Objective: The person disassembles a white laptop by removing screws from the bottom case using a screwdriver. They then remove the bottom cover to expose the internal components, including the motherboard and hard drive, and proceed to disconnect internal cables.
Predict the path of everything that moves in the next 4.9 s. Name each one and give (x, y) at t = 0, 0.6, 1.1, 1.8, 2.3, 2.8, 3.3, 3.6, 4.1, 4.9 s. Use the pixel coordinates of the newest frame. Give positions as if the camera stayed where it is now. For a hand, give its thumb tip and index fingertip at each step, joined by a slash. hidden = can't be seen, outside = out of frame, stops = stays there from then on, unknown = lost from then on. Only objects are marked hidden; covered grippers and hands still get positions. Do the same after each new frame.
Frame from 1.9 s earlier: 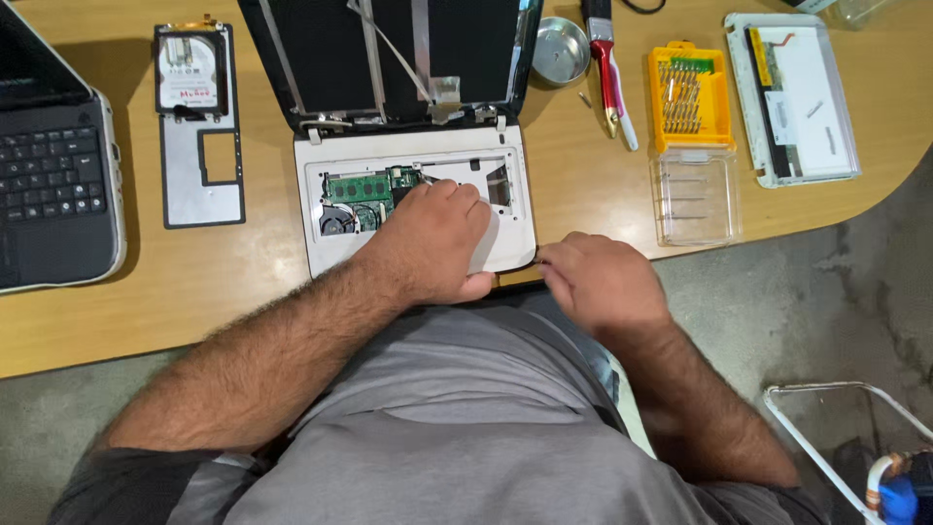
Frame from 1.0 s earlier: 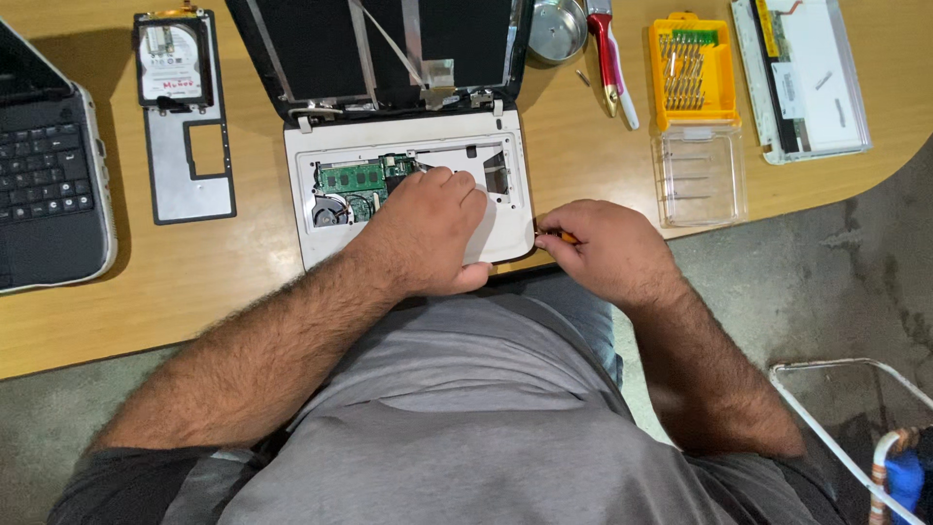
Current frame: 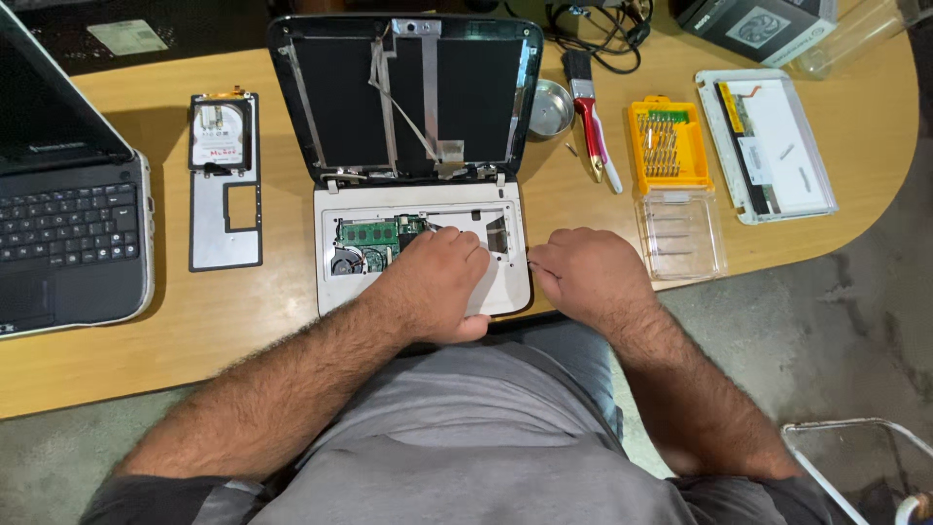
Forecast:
orange and red screwdriver: (539, 267) (535, 248) (535, 245) (563, 238) (576, 244) (582, 222) (566, 212) (566, 214) (551, 215) (566, 226)
small metal screwdriver bit: hidden hidden hidden hidden hidden (540, 216) (526, 214) (527, 215) (526, 216) (520, 221)
left hand: (489, 317)/(474, 267) (487, 316)/(470, 267) (515, 310)/(488, 268) (512, 321)/(487, 274) (501, 346)/(488, 287) (500, 342)/(488, 287) stops
right hand: (536, 264)/(545, 267) (528, 246)/(543, 250) (528, 246)/(532, 246) (539, 241)/(537, 223) (552, 273)/(554, 205) (556, 225)/(561, 211) (545, 213)/(568, 198) (548, 216)/(569, 201) (530, 220)/(542, 207) (549, 236)/(563, 230)

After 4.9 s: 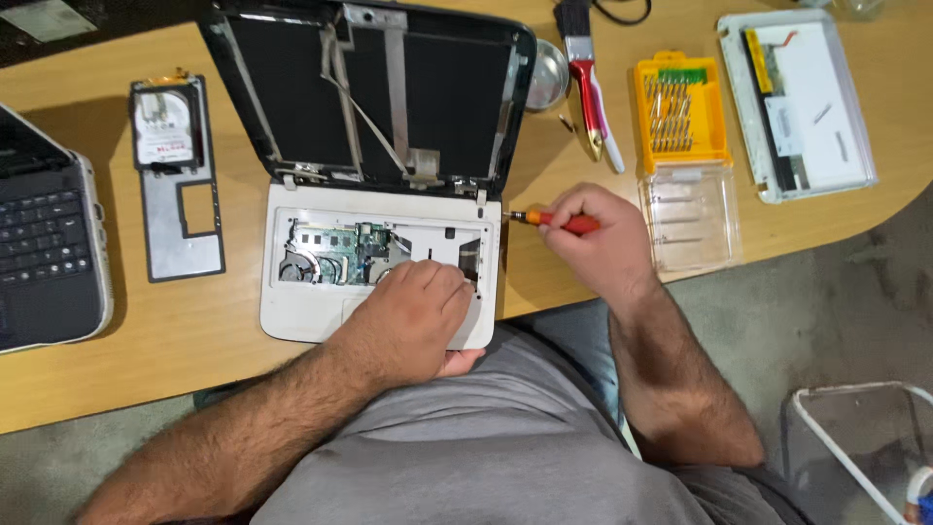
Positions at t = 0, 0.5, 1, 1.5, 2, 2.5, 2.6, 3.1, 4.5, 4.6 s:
white laptop with black lid: (386, 197) (385, 197) (386, 197) (382, 197) (379, 179) (377, 181) (376, 180) (369, 169) (367, 178) (365, 182)
white palm rest cover: (382, 267) (380, 268) (381, 271) (382, 268) (393, 246) (392, 248) (390, 247) (401, 228) stops
orange and red screwdriver: (557, 220) (525, 219) (519, 218) (534, 219) (555, 251) (540, 304) (533, 309) (528, 307) (473, 313) (471, 313)
small metal screwdriver bit: (506, 216) hidden hidden hidden hidden hidden hidden (490, 290) (427, 309) (425, 308)
left hand: (481, 349)/(466, 289) (477, 350)/(464, 287) (476, 352)/(465, 289) (486, 341)/(467, 285) (501, 310)/(474, 248) (360, 345)/(353, 263) (362, 340)/(357, 264) (410, 316)/(390, 251) (406, 360)/(400, 234) (418, 329)/(400, 235)
right hand: (539, 231)/(553, 225) (525, 222)/(523, 218) (509, 220)/(510, 218) (524, 216)/(513, 210) (543, 257)/(537, 241) (515, 306)/(507, 296) (506, 310)/(497, 300) (513, 309)/(499, 280) (467, 314)/(482, 302) (465, 315)/(482, 304)

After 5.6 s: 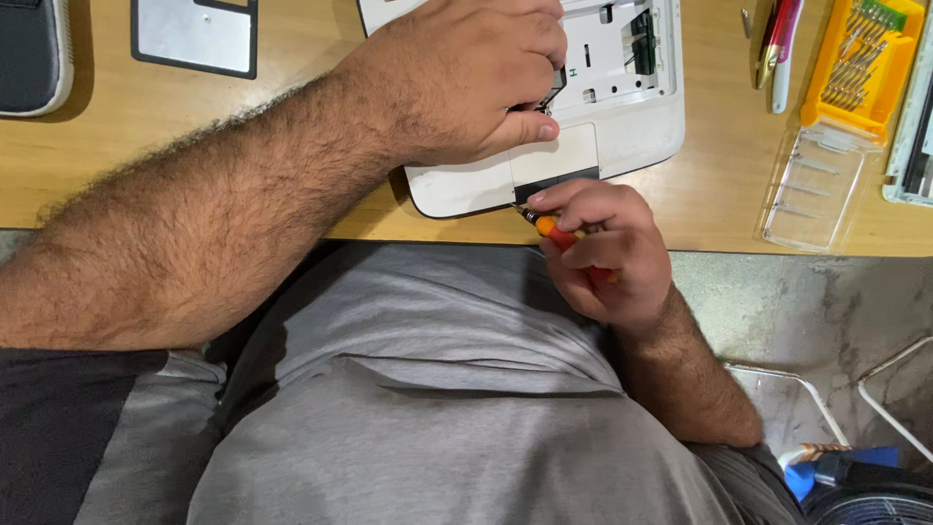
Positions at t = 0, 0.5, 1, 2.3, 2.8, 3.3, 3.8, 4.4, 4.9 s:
white laptop with black lid: (510, 29) (508, 21) outside outside outside outside stops
white palm rest cover: (528, 80) (522, 81) (527, 73) (539, 79) (533, 77) (480, 92) (493, 79) outside outside
orange and red screwdriver: (569, 245) (557, 242) (554, 255) (542, 231) (705, 177) (659, 174) (672, 168) (683, 184) (645, 198)
small metal screwdriver bit: (518, 207) (507, 208) (512, 208) hidden (690, 126) (643, 119) (668, 119) (694, 148) (619, 180)
left hand: (558, 136)/(526, 98) (555, 140)/(522, 101) (498, 219)/(532, 91) (506, 204)/(553, 137) (487, 198)/(542, 133) (419, 203)/(494, 147) (422, 202)/(506, 150) (414, 177)/(441, 11) (280, 29)/outside
right hand: (550, 239)/(572, 258) (535, 244)/(553, 266) (546, 266)/(543, 261) (544, 244)/(529, 222) (686, 175)/(696, 149) (646, 173)/(654, 152) (656, 167)/(667, 141) (655, 182)/(682, 167) (620, 194)/(642, 179)

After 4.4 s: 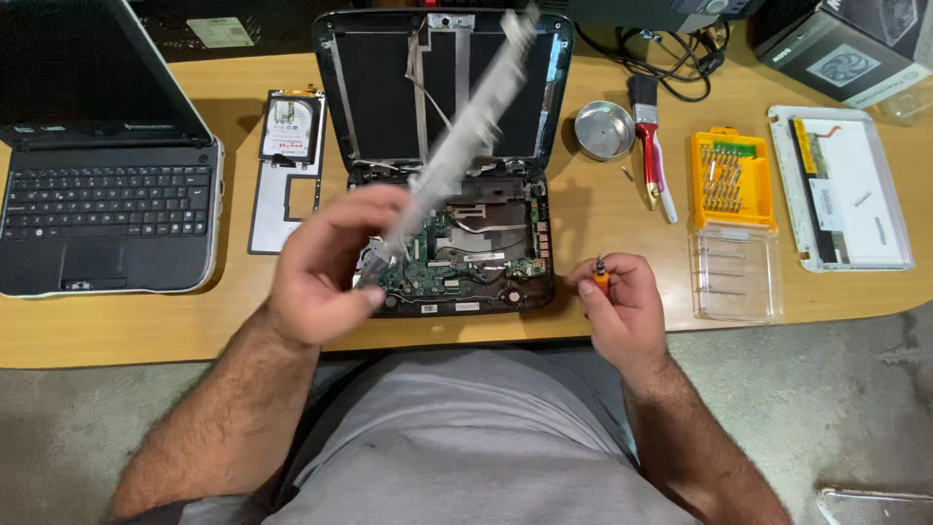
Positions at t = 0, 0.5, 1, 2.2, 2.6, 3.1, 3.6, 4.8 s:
white palm rest cover: (452, 153) (374, 157) (444, 162) (580, 277) (572, 284) (494, 305) (543, 246) outside
orange and red screwdriver: (601, 283) (575, 296) (621, 322) (625, 409) (624, 400) (577, 406) (637, 399) outside
small metal screwdriver bit: (599, 258) (553, 287) hidden (607, 425) (611, 424) (571, 440) (629, 422) hidden
left hand: (386, 291)/(388, 216) (319, 234)/(332, 173) (396, 311)/(399, 222) (539, 332)/(563, 330) (482, 355)/(518, 307) (428, 399)/(440, 330) (357, 408)/(326, 335) (358, 326)/(345, 280)
right hand: (582, 285)/(595, 272) (556, 296)/(568, 283) (585, 306)/(604, 327) (591, 389)/(632, 374) (578, 395)/(632, 376) (531, 411)/(574, 378) (583, 384)/(641, 373) (929, 248)/outside

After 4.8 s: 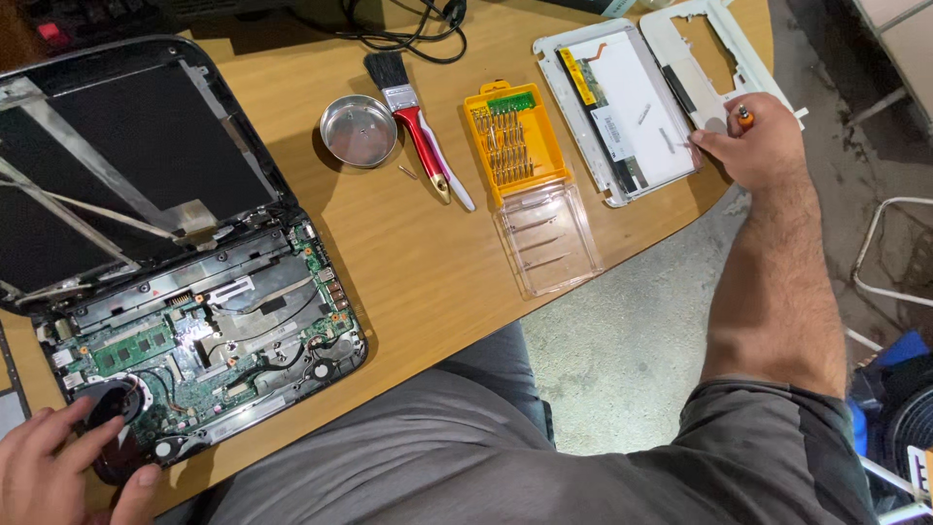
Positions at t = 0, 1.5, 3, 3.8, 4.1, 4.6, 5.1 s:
white palm rest cover: (719, 70) (651, 65) stops
orange and red screwdriver: (744, 118) (151, 292) (222, 329) (433, 127) (432, 132) (435, 126) (411, 145)
red-handled paintbrush: (411, 122) (411, 122) (411, 122) (411, 122) (407, 110) (411, 113) (385, 117)
white and pink toothbrush: (449, 169) (449, 169) (449, 169) (463, 206) (467, 219) (469, 216) (451, 226)
small metal screwdriver bit: hidden (96, 313) (162, 340) (366, 183) (412, 148) (421, 138) hidden
left hand: (153, 463)/(113, 415) (88, 342)/(68, 308) (165, 345)/(153, 307) (131, 337)/(120, 321) stops
right hand: (704, 134)/(748, 140) (135, 304)/(163, 299) (186, 330)/(188, 330) (414, 137)/(425, 127) (419, 143)/(434, 138) (424, 137)/(439, 132) (401, 162)/(419, 153)

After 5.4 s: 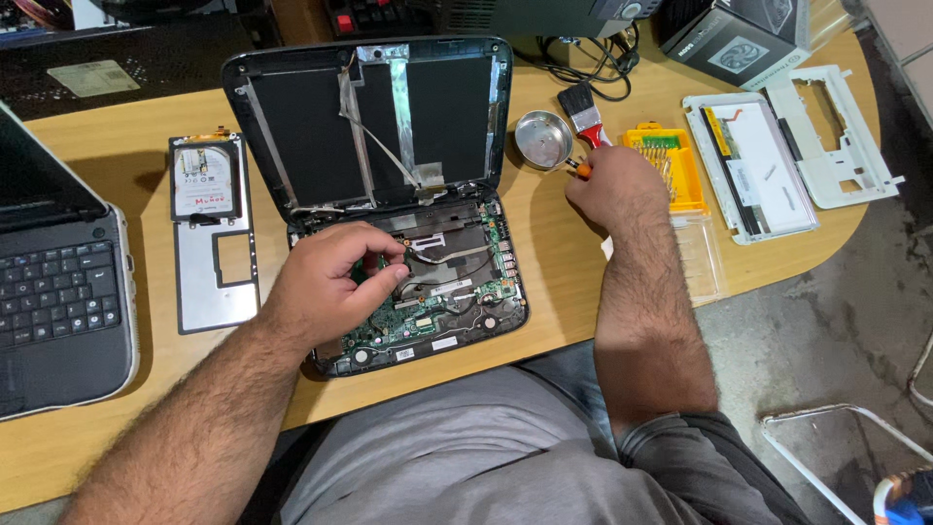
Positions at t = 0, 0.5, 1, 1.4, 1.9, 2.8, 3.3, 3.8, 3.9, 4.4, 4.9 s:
orange and red screwdriver: (583, 171) (579, 176) (451, 227) (442, 259) (419, 229) (413, 237) (416, 238) (418, 235) (419, 235) (423, 215) (422, 215)
white and pink toothbrush: (608, 239) (604, 244) (616, 176) stops
small metal screwdriver bit: (544, 191) (489, 211) (422, 236) (411, 266) (395, 235) (391, 243) (394, 244) (399, 240) (400, 240) (400, 219) (389, 222)
left hand: (400, 263)/(402, 253) (402, 270)/(406, 260) (421, 242)/(436, 240) (415, 260)/(415, 259) (390, 226)/(393, 232) (386, 234)/(379, 249) (386, 235)/(380, 248) (393, 235)/(398, 238) (394, 235)/(398, 237) (382, 213)/(389, 206) (387, 218)/(380, 214)
right hand: (572, 185)/(585, 177) (566, 190)/(580, 181) (409, 239)/(419, 238) (404, 260)/(402, 254) (407, 233)/(395, 216) (401, 236)/(397, 227) (404, 235)/(395, 232) (405, 232)/(399, 230) (403, 233)/(398, 231) (408, 218)/(399, 210) (405, 218)/(400, 211)

